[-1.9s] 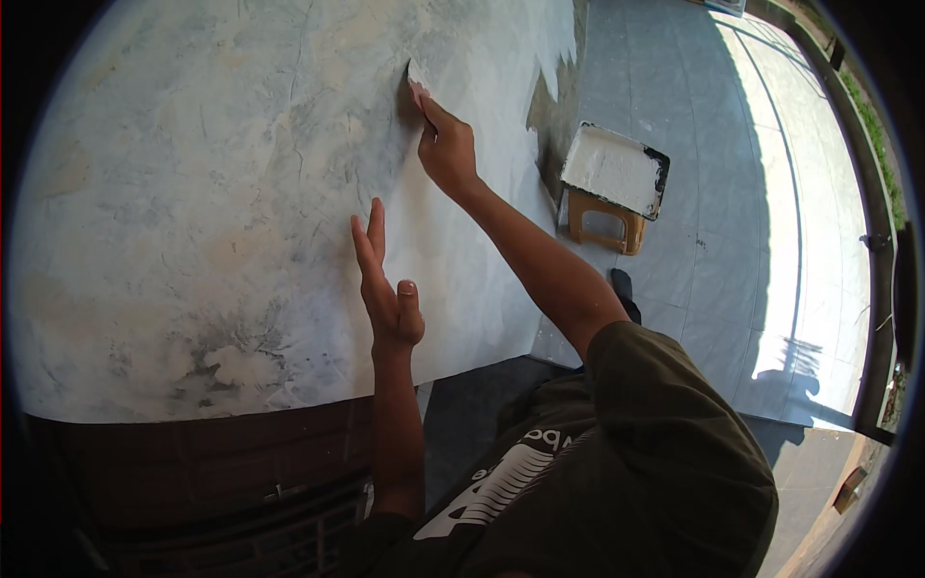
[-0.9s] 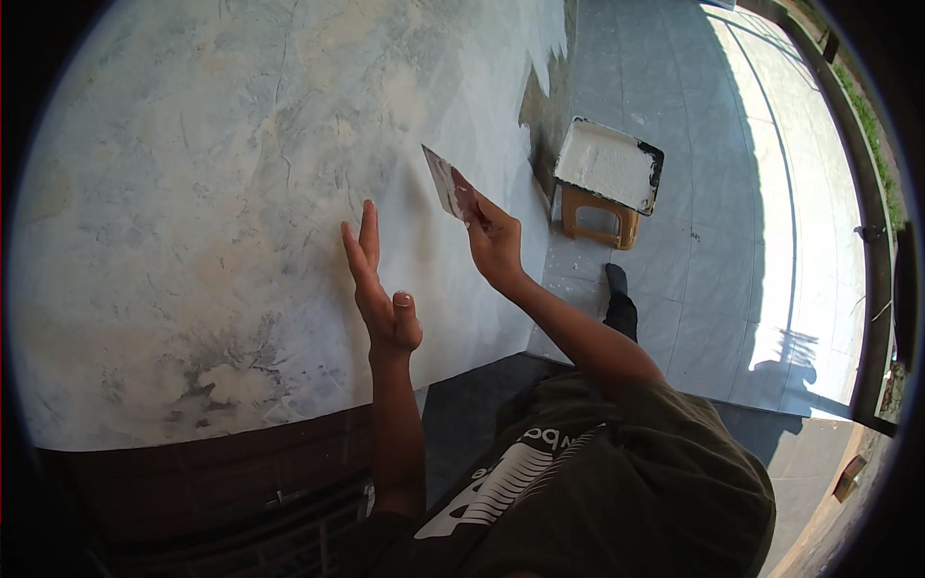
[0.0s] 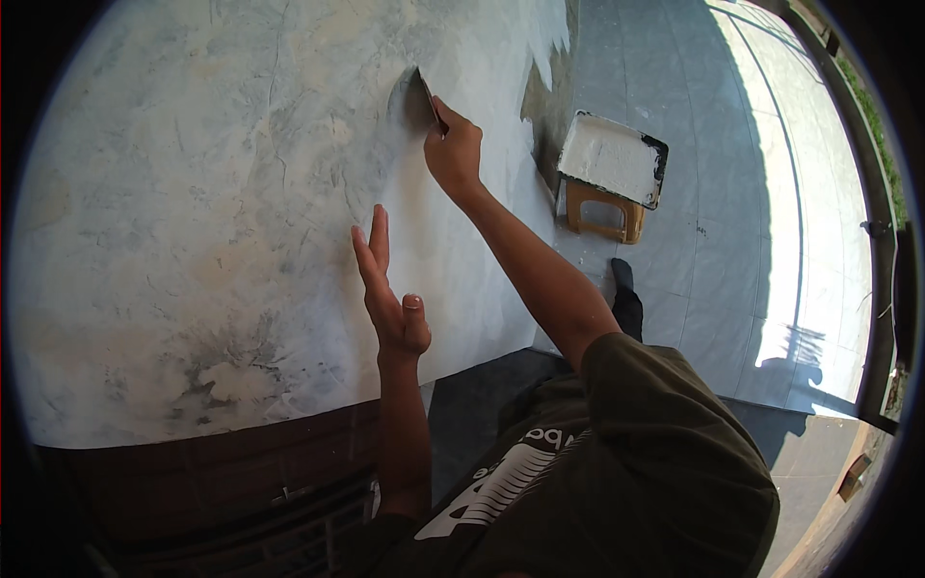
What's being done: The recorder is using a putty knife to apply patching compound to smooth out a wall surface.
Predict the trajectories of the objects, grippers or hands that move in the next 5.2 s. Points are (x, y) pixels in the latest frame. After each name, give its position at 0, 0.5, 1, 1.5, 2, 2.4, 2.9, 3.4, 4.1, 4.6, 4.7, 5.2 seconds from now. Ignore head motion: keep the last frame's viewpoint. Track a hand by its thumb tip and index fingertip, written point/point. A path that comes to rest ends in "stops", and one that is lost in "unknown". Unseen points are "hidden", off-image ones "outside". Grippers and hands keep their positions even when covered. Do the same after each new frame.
putty knife with red handle: (428, 95) (454, 134) (407, 204) (379, 161) (458, 189) (438, 71) (455, 151) (437, 250) (409, 124) (383, 118) (382, 223) (438, 126)
right hand: (434, 133)/(429, 107) (468, 160)/(465, 136) (443, 229)/(425, 204) (406, 207)/(390, 176) (470, 198)/(469, 180) (456, 94)/(451, 75) (460, 171)/(453, 153) (455, 268)/(448, 246) (429, 159)/(415, 131) (396, 163)/(389, 135) (411, 250)/(391, 223) (453, 153)/(447, 128)

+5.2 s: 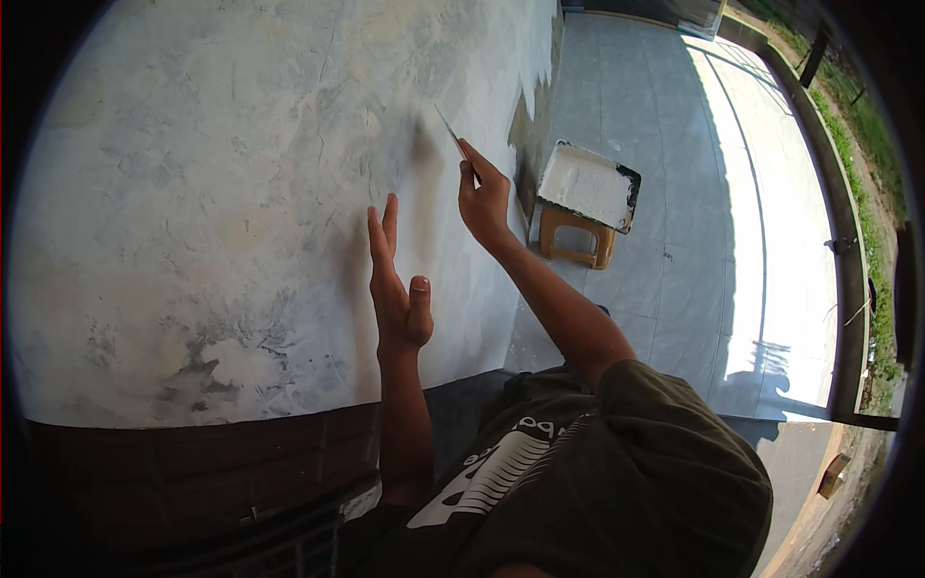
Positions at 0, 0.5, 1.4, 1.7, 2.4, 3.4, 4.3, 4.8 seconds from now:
putty knife with red handle: (454, 137) (450, 207) (450, 113) (414, 193) (430, 251) (462, 158) (429, 100) (456, 140)
right hand: (464, 164)/(462, 140) (462, 224)/(456, 201) (460, 137)/(456, 110) (439, 219)/(426, 191) (453, 270)/(439, 244) (459, 175)/(459, 155) (432, 145)/(425, 109) (458, 161)/(457, 136)

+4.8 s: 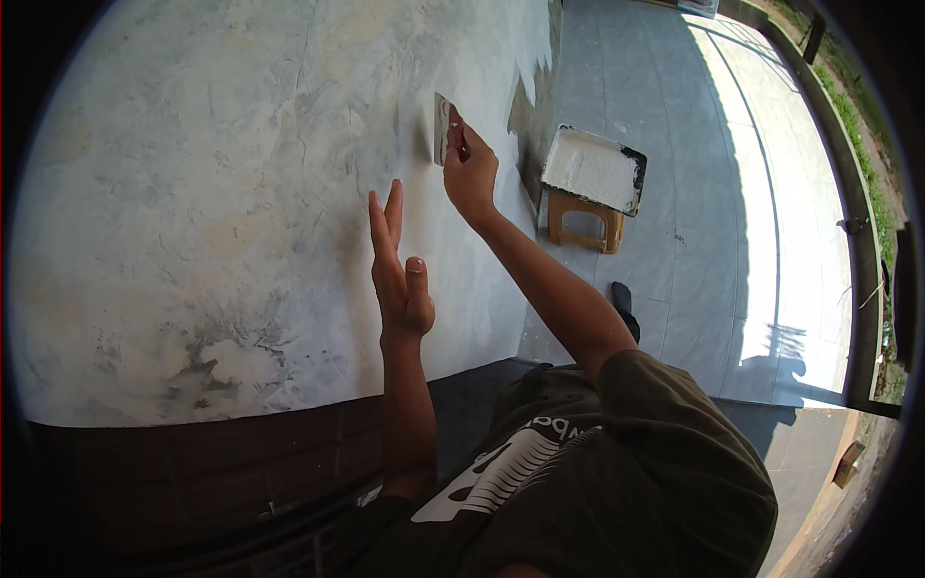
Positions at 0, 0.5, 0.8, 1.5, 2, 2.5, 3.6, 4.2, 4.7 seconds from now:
putty knife with red handle: (449, 130) (468, 209) (453, 108) (461, 100) (472, 182) (416, 90) (461, 142) (428, 245) (356, 236)
right hand: (452, 151)/(450, 126) (477, 227)/(475, 201) (463, 132)/(461, 108) (457, 122)/(453, 120) (479, 198)/(475, 182) (428, 121)/(419, 92) (468, 160)/(464, 148) (445, 253)/(437, 230) (399, 271)/(381, 242)

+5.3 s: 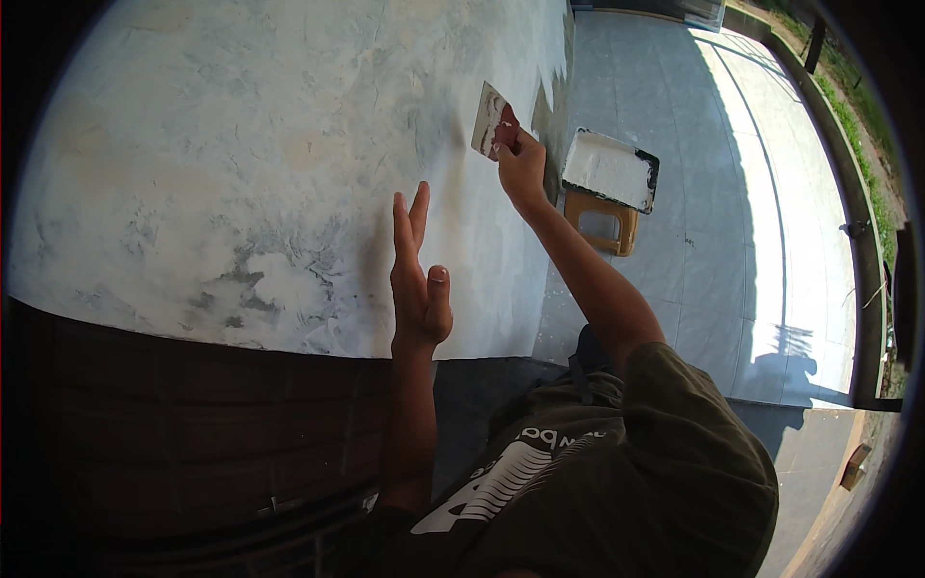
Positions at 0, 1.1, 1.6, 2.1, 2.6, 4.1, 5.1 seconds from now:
putty knife with red handle: (494, 123) (441, 240) (468, 104) (494, 168) (458, 196) (496, 181) (488, 118)
left hand: (438, 270)/(391, 194) (437, 299)/(389, 217) (442, 297)/(400, 223) unknown
right hand: (494, 147)/(490, 132) (470, 263)/(459, 232) (484, 133)/(479, 106) (500, 185)/(495, 173) (478, 215)/(475, 185) (502, 199)/(500, 184) (493, 126)/(490, 132)

